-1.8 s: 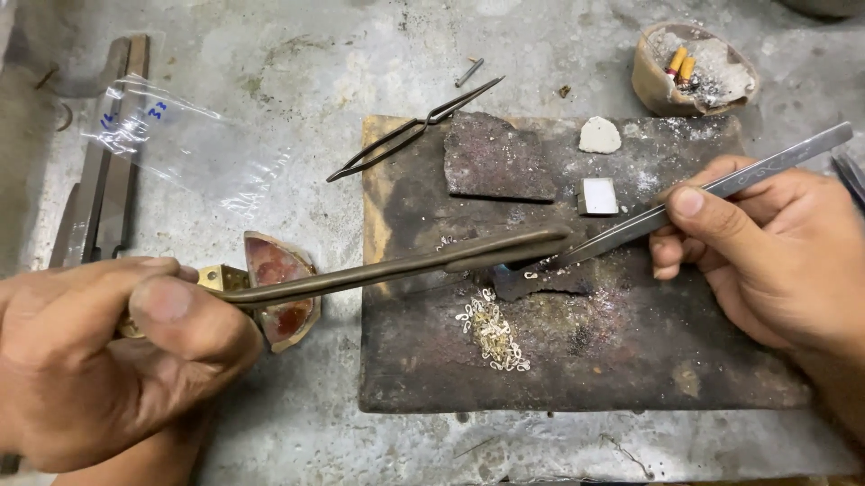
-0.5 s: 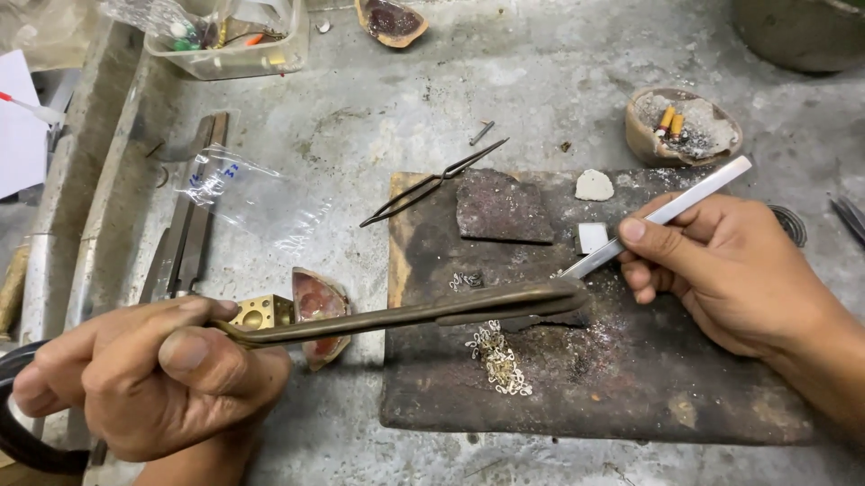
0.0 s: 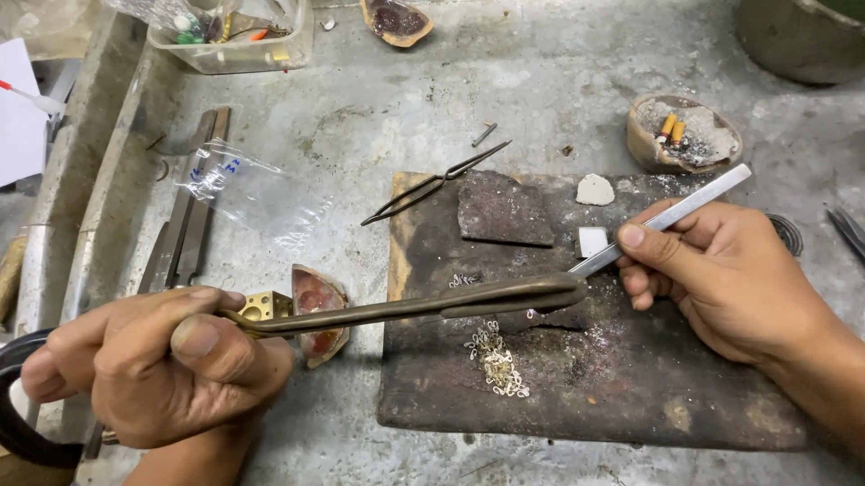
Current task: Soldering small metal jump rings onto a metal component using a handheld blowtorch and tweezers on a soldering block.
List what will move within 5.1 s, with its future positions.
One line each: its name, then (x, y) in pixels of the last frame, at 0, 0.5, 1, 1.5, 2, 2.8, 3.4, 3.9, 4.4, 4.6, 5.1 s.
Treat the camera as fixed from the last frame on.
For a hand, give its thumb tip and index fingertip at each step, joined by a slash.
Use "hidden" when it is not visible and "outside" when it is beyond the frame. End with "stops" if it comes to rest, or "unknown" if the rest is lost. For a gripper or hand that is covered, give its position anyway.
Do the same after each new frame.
brass blowtorch: (372, 313) (372, 299) (373, 302) (375, 304) (377, 311) (379, 304) (380, 304) (381, 310) (378, 297) (368, 263) (369, 256)
left hand: (189, 323)/(194, 301) (184, 308)/(194, 286) (176, 310)/(191, 288) (183, 312)/(197, 291) (164, 327)/(177, 295) (182, 316)/(192, 290) (184, 315)/(193, 291) (183, 317)/(191, 294) (183, 309)/(191, 284) (176, 280)/(211, 267) (179, 277)/(204, 267)

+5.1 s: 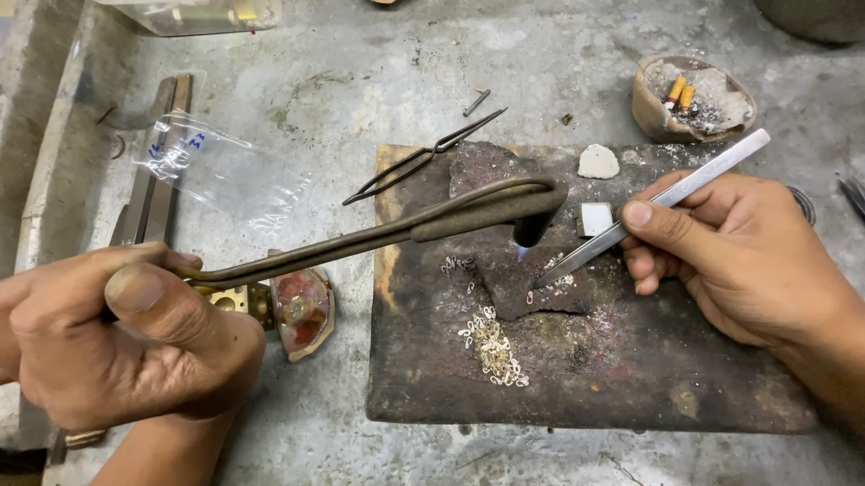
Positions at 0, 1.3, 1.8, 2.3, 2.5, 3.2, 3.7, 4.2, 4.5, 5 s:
brass blowtorch: (351, 243) (351, 235) (377, 312) (365, 288) (380, 322) (363, 292) (377, 308) (370, 286) (378, 298) (376, 291)
left hand: (115, 276)/(155, 259) (133, 255)/(164, 261) (198, 303)/(204, 295) (176, 294)/(197, 294) (194, 309)/(202, 310) (154, 294)/(170, 290) (145, 339)/(157, 295) (116, 303)/(139, 282) (138, 302)/(147, 290) (133, 304)/(149, 287)
right hand: (632, 213)/(624, 226) (642, 212)/(637, 228) (643, 211)/(642, 227) (643, 212)/(644, 230) (643, 212)/(644, 230) (644, 221)/(642, 239) (642, 216)/(638, 230) stops

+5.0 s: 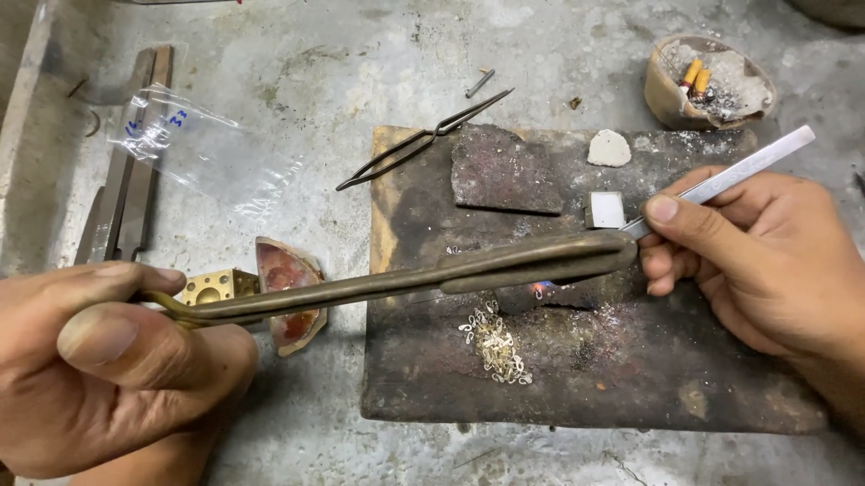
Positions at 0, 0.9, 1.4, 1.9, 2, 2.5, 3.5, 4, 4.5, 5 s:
brass blowtorch: (372, 286) (377, 293) (379, 290) (379, 294) (378, 295) (378, 296) (364, 252) (363, 249) (364, 245) (354, 236)
long steel tweezers: (688, 200) (687, 201) (685, 201) (683, 202) (684, 201) (683, 202) (679, 203) (678, 203) (681, 202) (718, 221)
left hand: (95, 302)/(117, 282) (126, 299)/(132, 275) (114, 296)/(127, 275) (105, 312)/(120, 276) (91, 317)/(122, 274) (100, 314)/(132, 283) (93, 273)/(165, 254) (93, 271)/(160, 246) (95, 271)/(172, 261) (86, 258)/(172, 258)
right hand: (654, 206)/(650, 226) (655, 206)/(649, 225) (655, 205)/(651, 224) (652, 206)/(650, 226) (654, 206)/(648, 224) (654, 205)/(647, 225) (651, 204)/(649, 224) (650, 204)/(647, 221) (652, 205)/(647, 223) (670, 229)/(667, 216)

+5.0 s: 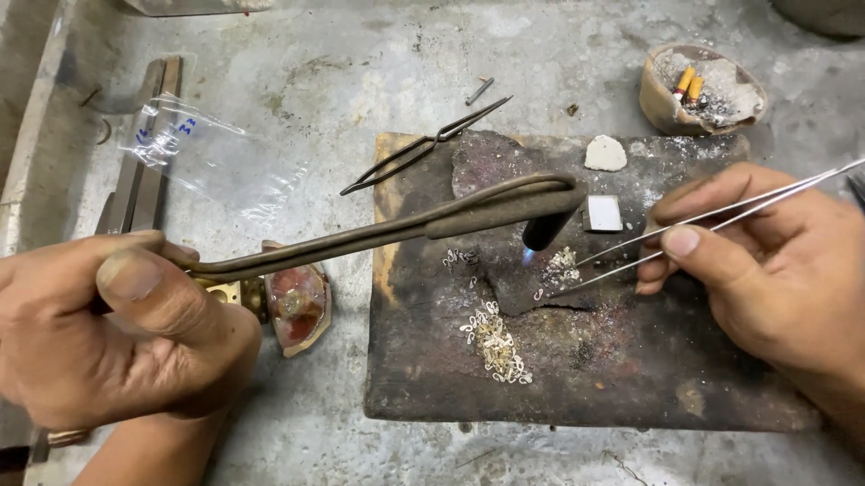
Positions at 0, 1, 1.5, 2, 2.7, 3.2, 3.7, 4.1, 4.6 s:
brass blowtorch: (361, 238) (360, 243) (383, 301) (381, 292) (387, 301) stops
long steel tweezers: (714, 223) (715, 210) (710, 216) (702, 222) stops
left hand: (112, 257)/(187, 259) (106, 267)/(180, 262) (132, 323)/(154, 286) (119, 325)/(143, 285) (133, 322)/(153, 284) (132, 325)/(150, 286) (125, 324)/(147, 285) (130, 318)/(147, 285) (133, 327)/(156, 283)
right hand: (667, 231)/(664, 219) (738, 213)/(722, 185) (699, 233)/(699, 208) (693, 241)/(696, 214) stops

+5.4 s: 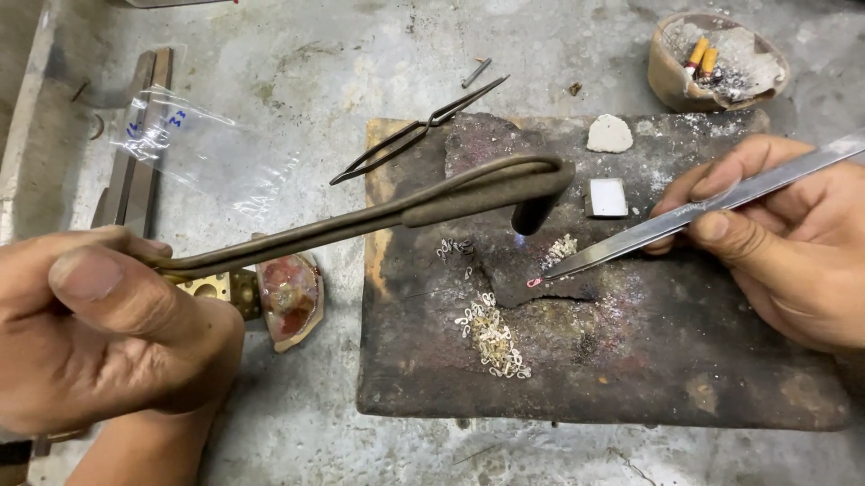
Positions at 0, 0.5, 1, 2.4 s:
brass blowtorch: (345, 227) (333, 208) (334, 207) (362, 274)
left hand: (61, 252)/(136, 248) (60, 234)/(156, 275) (61, 236)/(126, 238) (72, 290)/(120, 296)

